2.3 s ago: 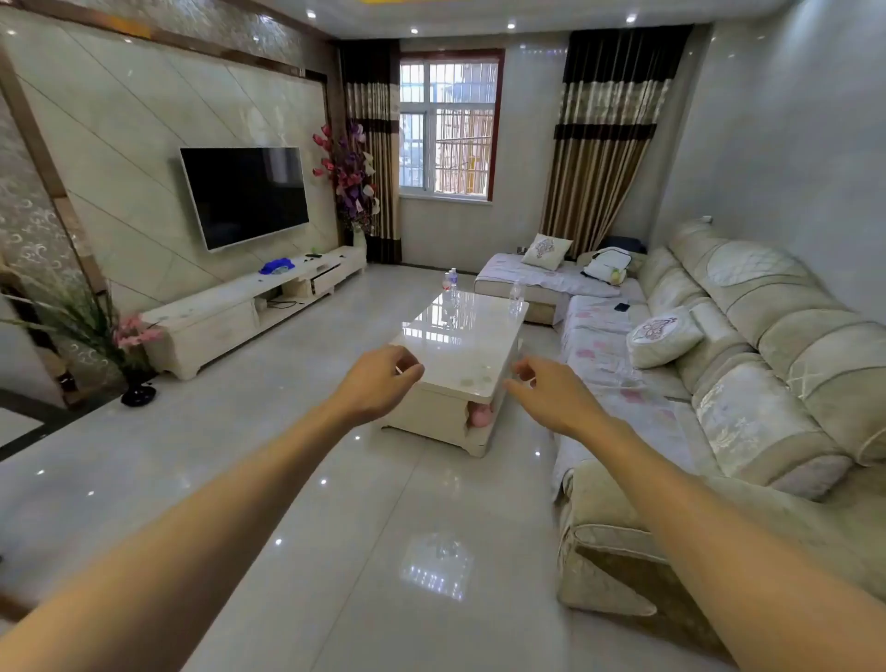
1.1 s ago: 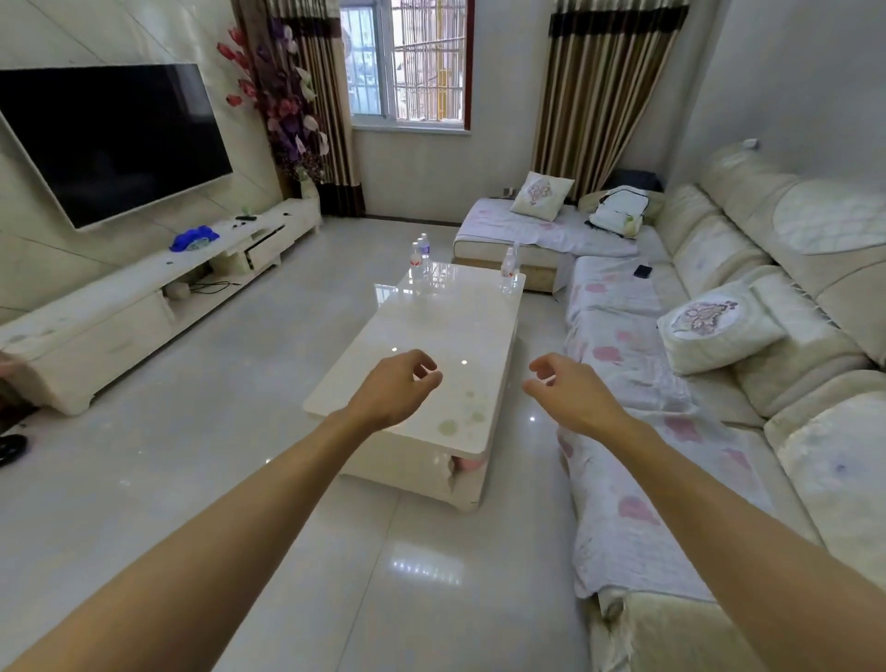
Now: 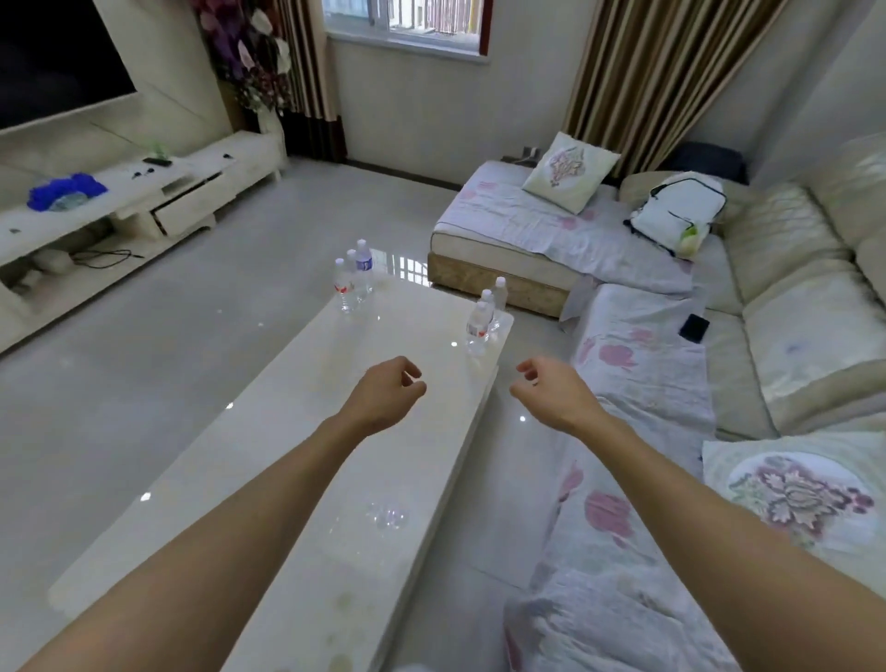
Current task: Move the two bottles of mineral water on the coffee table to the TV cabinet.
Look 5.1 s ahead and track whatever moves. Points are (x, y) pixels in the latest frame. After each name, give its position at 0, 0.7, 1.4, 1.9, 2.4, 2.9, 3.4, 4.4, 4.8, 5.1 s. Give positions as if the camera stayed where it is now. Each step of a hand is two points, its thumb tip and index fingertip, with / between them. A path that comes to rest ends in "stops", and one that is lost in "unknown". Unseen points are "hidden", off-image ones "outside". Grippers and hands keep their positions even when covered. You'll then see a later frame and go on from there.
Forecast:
red-label water bottle: (476, 330) (476, 330) (476, 330) (478, 326) (469, 269) (461, 192) (432, 169) (272, 127) (176, 133) (87, 136)
red-label water bottle: (485, 313) (485, 313) (485, 313) (485, 313) (487, 244) (479, 175) (445, 145) (278, 106) (186, 108) (93, 101)
left hand: (423, 380)/(418, 375) (480, 254)/(471, 252) (486, 285)/(470, 283) (481, 307)/(477, 305) (476, 242)/(471, 242) (469, 165)/(464, 161) (437, 136)/(429, 136) (267, 93)/(257, 93) (168, 97)/(156, 98) (75, 99)/(62, 101)
right hand: (512, 382)/(517, 366) (517, 252)/(517, 251) (500, 283)/(484, 279) (493, 295)/(484, 294) (490, 224)/(490, 220) (480, 151)/(480, 148) (444, 122)/(444, 123) (266, 89)/(266, 89) (174, 91)/(173, 93) (81, 88)/(85, 82)

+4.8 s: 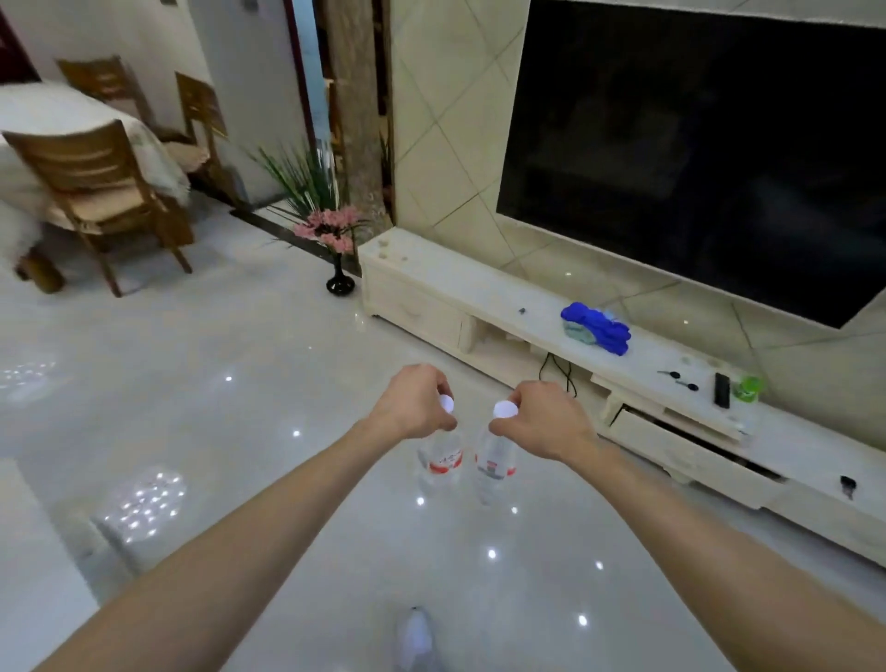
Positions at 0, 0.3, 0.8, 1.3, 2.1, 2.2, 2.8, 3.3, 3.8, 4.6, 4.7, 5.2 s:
red-label water bottle: (440, 448) (420, 316) (408, 224) (387, 188) (408, 177) (411, 181) (422, 205) hidden hidden hidden hidden hidden
red-label water bottle: (496, 454) (458, 319) (440, 239) (416, 200) (425, 197) (428, 203) (432, 230) stops
left hand: (456, 419)/(449, 400) (431, 301)/(427, 291) (413, 215)/(409, 212) (391, 184)/(390, 182) (411, 178)/(410, 179) (413, 185)/(412, 186) (421, 213)/(424, 213) (427, 208)/(431, 207) (444, 169)/(446, 173) (388, 225)/(398, 235) (364, 236)/(376, 248) (298, 341)/(308, 359)
right hand: (493, 424)/(514, 420) (459, 297)/(480, 296) (439, 221)/(451, 215) (419, 188)/(425, 180) (424, 185)/(429, 184) (426, 190)/(431, 191) (430, 215)/(436, 218) (432, 209)/(440, 211) (451, 173)/(458, 181) (371, 236)/(375, 253) (342, 250)/(342, 270) (238, 351)/(227, 378)

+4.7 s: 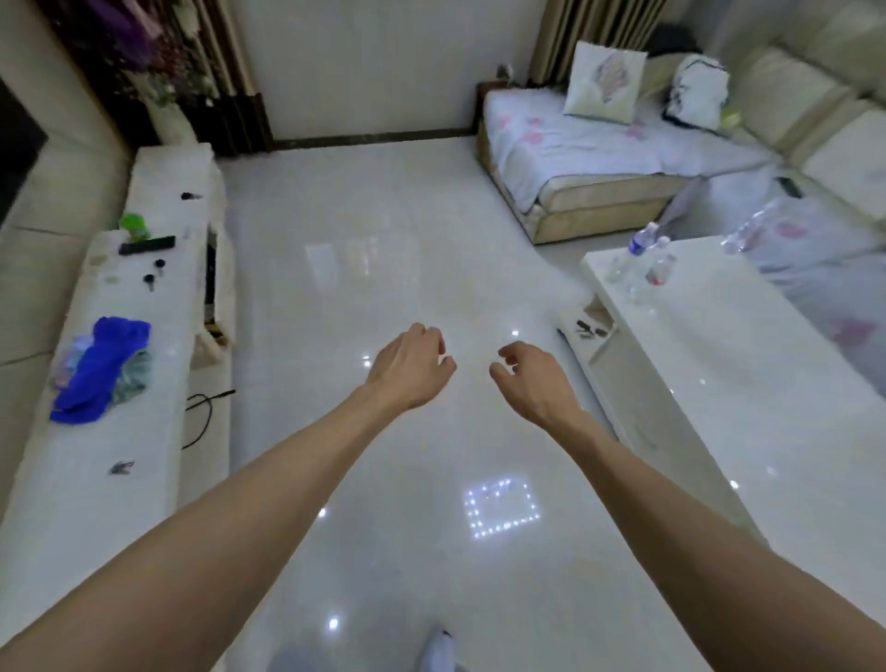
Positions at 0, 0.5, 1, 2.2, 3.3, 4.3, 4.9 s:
clear unlabeled water bottle: hidden (649, 260) (649, 260) hidden (739, 288) (423, 503) outside
red-label water bottle: (660, 270) (660, 270) (660, 270) (669, 259) (729, 281) (379, 441) outside
left hand: (450, 351)/(439, 344) (603, 242)/(595, 237) (673, 185)/(670, 185) (660, 241)/(671, 243) (756, 256)/(765, 263) (433, 486)/(416, 511) outside
right hand: (494, 362)/(502, 352) (655, 278)/(659, 278) (705, 220)/(711, 226) (673, 258)/(678, 258) (731, 276)/(745, 285) (377, 444)/(360, 460) outside

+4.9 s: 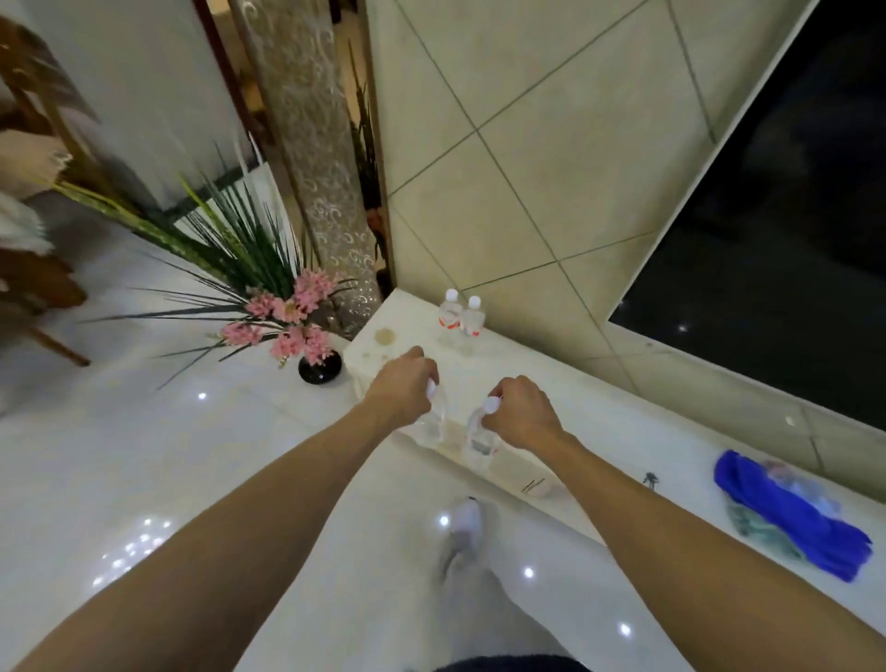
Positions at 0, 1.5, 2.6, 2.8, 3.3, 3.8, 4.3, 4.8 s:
red-label water bottle: (483, 432) (461, 300) (442, 304) hidden hidden hidden hidden hidden
left hand: (420, 397)/(433, 380) (446, 311)/(456, 304) (560, 456)/(570, 452) outside unknown
right hand: (487, 419)/(492, 408) (455, 312)/(465, 310) (570, 535)/(599, 550) outside unknown

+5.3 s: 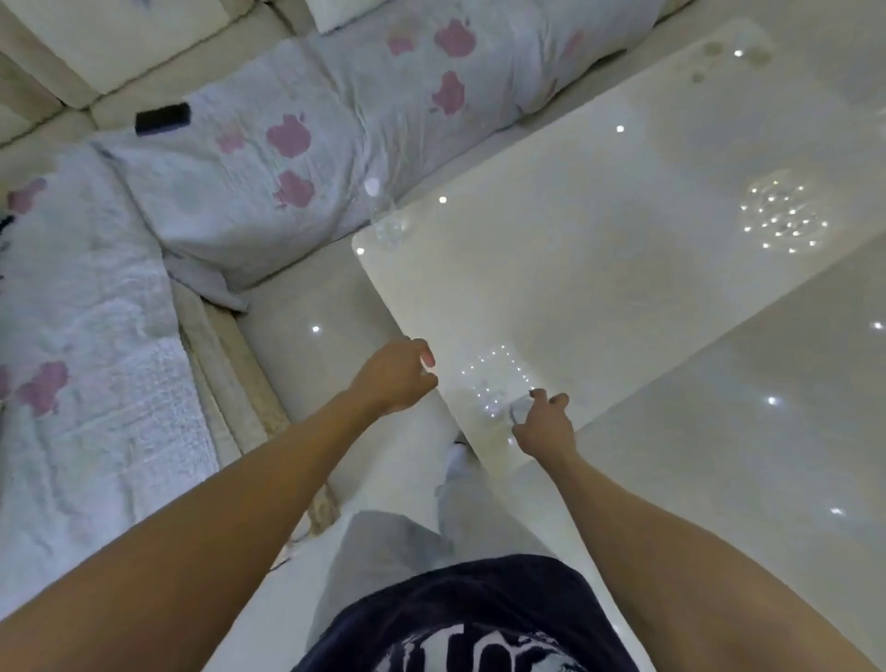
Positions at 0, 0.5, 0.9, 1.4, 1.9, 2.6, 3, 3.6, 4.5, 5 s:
clear unlabeled water bottle: (382, 213) (382, 213) (382, 213) (424, 247) (488, 298) outside outside outside outside outside
blue-label water bottle: (523, 410) (511, 406) (461, 325) (464, 318) (531, 356) outside outside outside outside outside
left hand: (431, 375)/(428, 365) (408, 283)/(414, 277) (364, 191)/(384, 158) (379, 200)/(390, 195) (474, 256)/(496, 248) outside outside outside outside outside
right hand: (522, 428)/(532, 399) (496, 381)/(508, 372) (430, 286)/(444, 276) (435, 270)/(445, 262) (514, 324)/(533, 315) outside outside outside outside outside

